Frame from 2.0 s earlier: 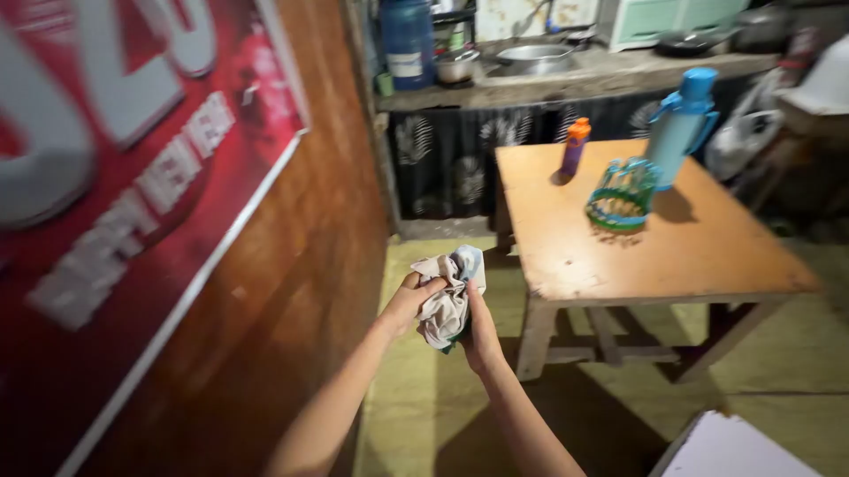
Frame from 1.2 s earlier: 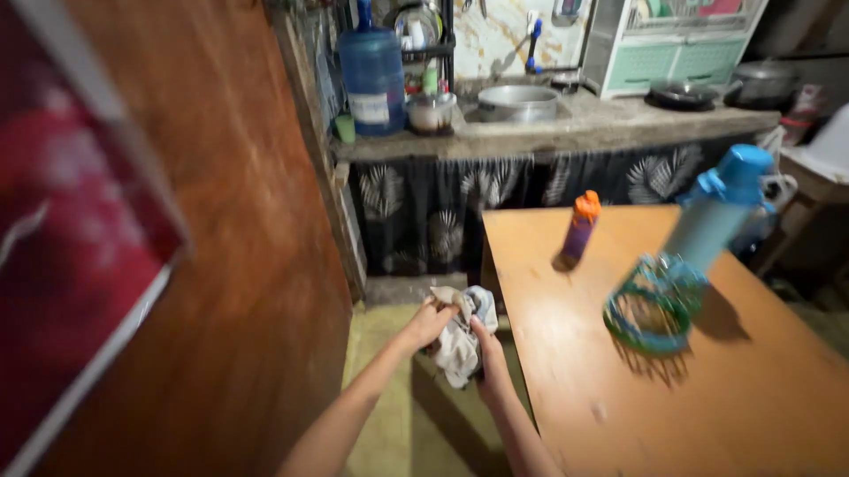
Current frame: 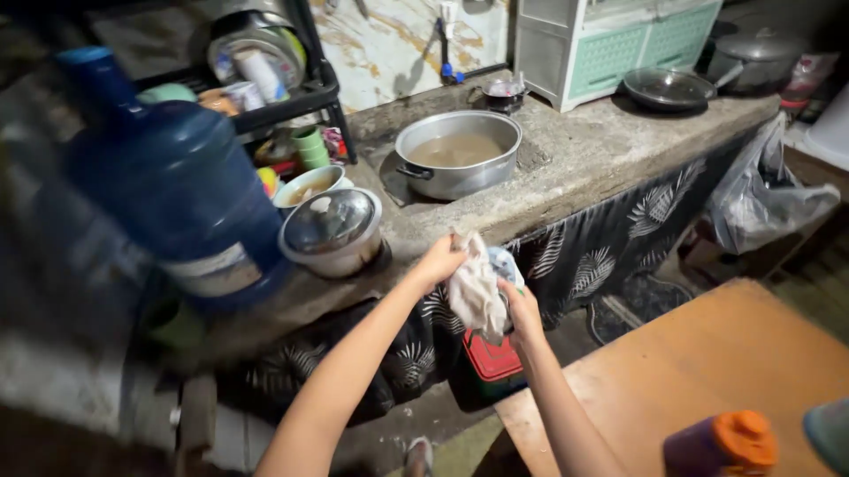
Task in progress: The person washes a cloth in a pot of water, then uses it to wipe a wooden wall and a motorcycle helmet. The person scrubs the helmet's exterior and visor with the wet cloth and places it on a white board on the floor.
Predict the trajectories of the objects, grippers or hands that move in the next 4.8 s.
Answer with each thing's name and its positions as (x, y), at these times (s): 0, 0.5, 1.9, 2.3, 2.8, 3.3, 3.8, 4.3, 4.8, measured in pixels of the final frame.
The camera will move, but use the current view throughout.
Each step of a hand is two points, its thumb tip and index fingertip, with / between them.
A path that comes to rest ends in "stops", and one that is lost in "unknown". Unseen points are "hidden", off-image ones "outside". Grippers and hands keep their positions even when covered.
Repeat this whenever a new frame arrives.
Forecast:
white and green cloth: (482, 288) (459, 128) (467, 191) (467, 191) hidden hidden hidden hidden hidden
orange wooden table: (690, 391) (690, 391) (690, 391) (690, 391) (690, 391) outside outside outside outside
left hand: (467, 256)/(472, 243) (457, 120)/(455, 111) outside outside outside outside outside outside outside
right hand: (501, 282)/(496, 281) (501, 127)/(485, 131) outside outside outside outside outside outside outside

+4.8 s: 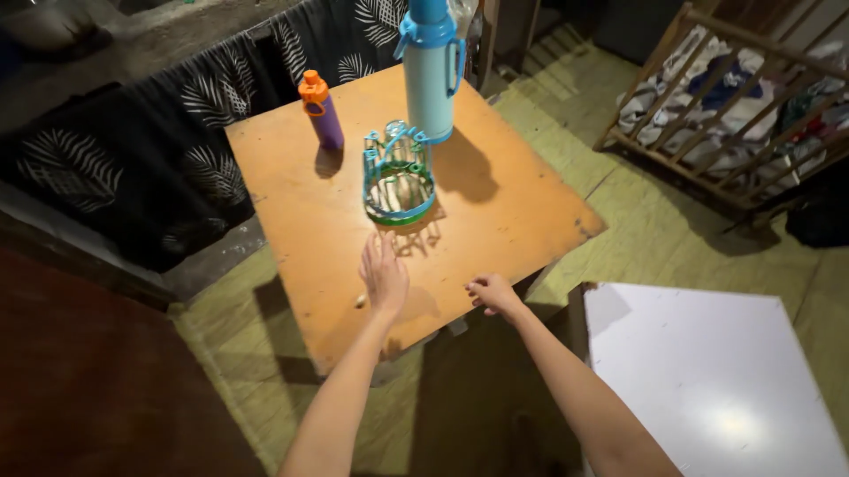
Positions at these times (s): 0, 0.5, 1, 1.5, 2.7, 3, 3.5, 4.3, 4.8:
orange wooden table: (398, 199) (398, 199) (412, 206) (407, 205) (530, 239) stops
left hand: (397, 263)/(388, 238) (485, 248)/(482, 242) (512, 280)/(530, 251) (491, 307)/(509, 285) (704, 394)/(740, 356) outside outside outside outside
right hand: (471, 288)/(469, 290) (534, 233)/(532, 234) (570, 215)/(576, 230) (565, 241)/(579, 258) (760, 385)/(771, 359) outside outside outside outside

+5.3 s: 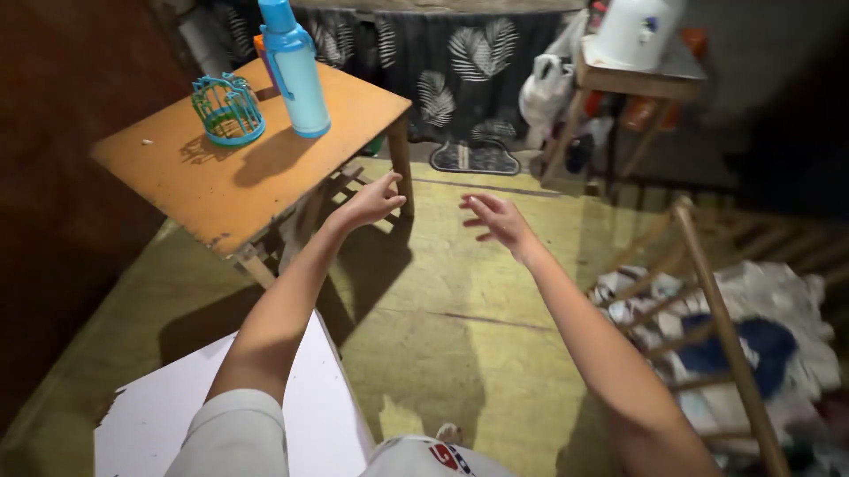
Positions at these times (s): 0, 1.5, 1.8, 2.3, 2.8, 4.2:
orange wooden table: (252, 146) (283, 109) (286, 112) (254, 134) (249, 116) (182, 130)
left hand: (403, 200)/(398, 178) (386, 113)/(372, 125) (382, 115)/(371, 125) (340, 150)/(333, 166) (329, 118)/(320, 129) (272, 86)/(271, 104)
right hand: (470, 200)/(462, 199) (395, 50)/(391, 64) (369, 69)/(367, 85) (320, 94)/(318, 102) (309, 87)/(307, 94) (236, 72)/(243, 85)

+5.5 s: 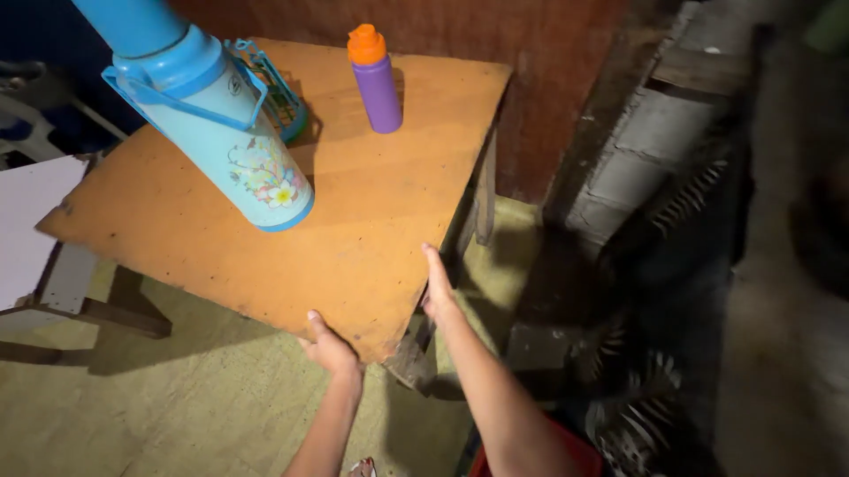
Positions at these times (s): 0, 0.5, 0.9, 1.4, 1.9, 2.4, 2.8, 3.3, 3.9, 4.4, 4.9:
orange wooden table: (299, 186) (330, 217) (327, 218) (338, 213) (338, 213) (338, 213) (338, 213) (338, 213) (316, 218) (283, 193) (266, 175)
left hand: (311, 313)/(298, 313) (392, 356)/(368, 368) (327, 339)/(304, 356) outside outside (8, 108)/(48, 116) (104, 62)/(131, 72) (217, 66)/(231, 61) (267, 88)/(275, 103) (258, 94)/(278, 117) (253, 91)/(269, 107)
right hand: (426, 246)/(413, 249) (489, 266)/(473, 271) (459, 262)/(462, 251) (87, 291)/(96, 285) (138, 173)/(157, 182) (163, 147)/(171, 146) (185, 118)/(201, 121) (238, 93)/(252, 99) (227, 111)/(244, 111) (199, 106)/(209, 86) (211, 107)/(222, 86)

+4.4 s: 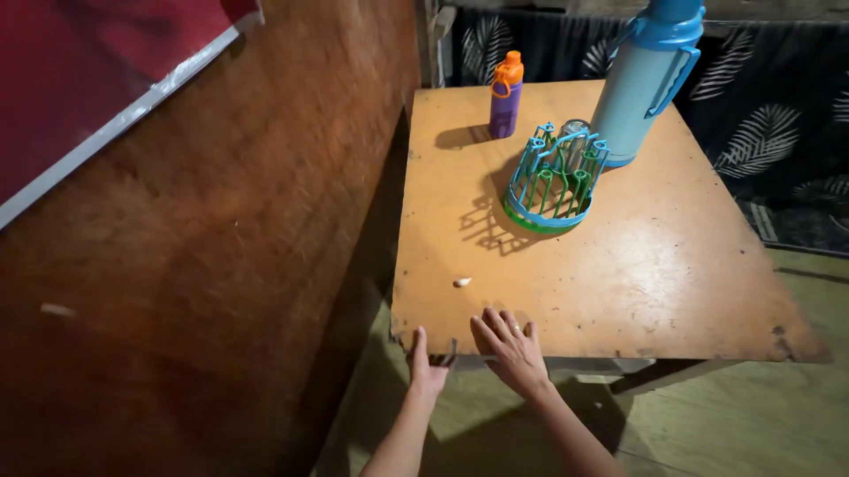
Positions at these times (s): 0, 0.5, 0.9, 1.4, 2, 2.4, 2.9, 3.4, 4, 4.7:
orange wooden table: (577, 219) (572, 226) (574, 225) (576, 221) (581, 226) (572, 221) (572, 217) (552, 222) (520, 223) (520, 223)
left hand: (419, 332)/(427, 330) (426, 325)/(427, 327) (424, 324)/(430, 325) (420, 326)/(428, 328) (444, 347)/(437, 359) (436, 324)/(438, 331) (434, 326)/(429, 332) (457, 326)/(442, 336) (756, 229)/(730, 216) (789, 119)/(768, 130)
right hand: (489, 362)/(476, 320) (491, 336)/(470, 307) (486, 334)/(470, 308) (485, 338)/(474, 310) (524, 326)/(526, 311) (734, 308)/(792, 313) (735, 311)/(799, 317) (723, 313)/(781, 320) (792, 249)/(775, 250) outside/(819, 122)

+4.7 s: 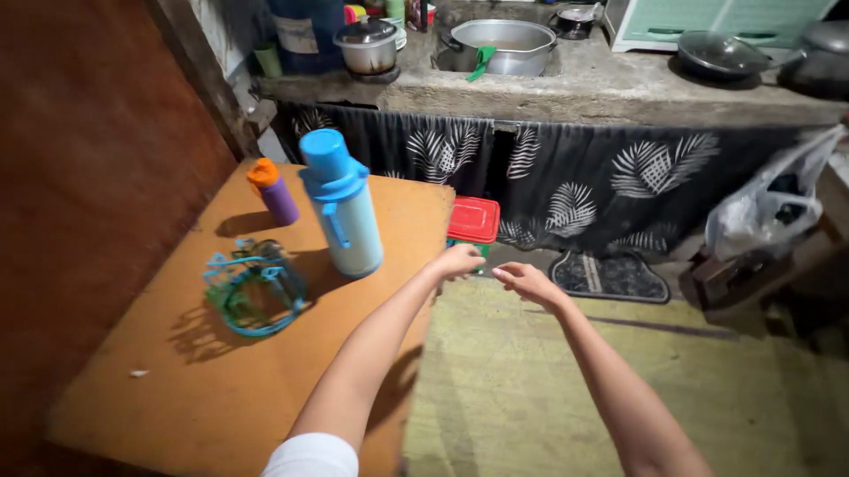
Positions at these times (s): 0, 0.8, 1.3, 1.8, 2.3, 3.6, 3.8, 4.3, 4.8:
orange wooden table: (285, 311) (285, 311) (285, 311) (303, 260) (301, 234) (350, 119) (350, 119) hidden hidden
left hand: (482, 261)/(477, 264) (446, 181)/(440, 183) (424, 187)/(413, 186) (423, 185)/(409, 189) (415, 185)/(403, 188) (505, 61)/(502, 64) (490, 41)/(487, 44) (487, 59)/(483, 56) (494, 41)/(493, 43)
right hand: (493, 272)/(494, 273) (461, 169)/(460, 178) (435, 190)/(436, 192) (430, 199)/(434, 190) (423, 194)/(429, 186) (528, 68)/(526, 71) (523, 52)/(522, 55) (511, 58)/(511, 56) (516, 51)/(511, 51)

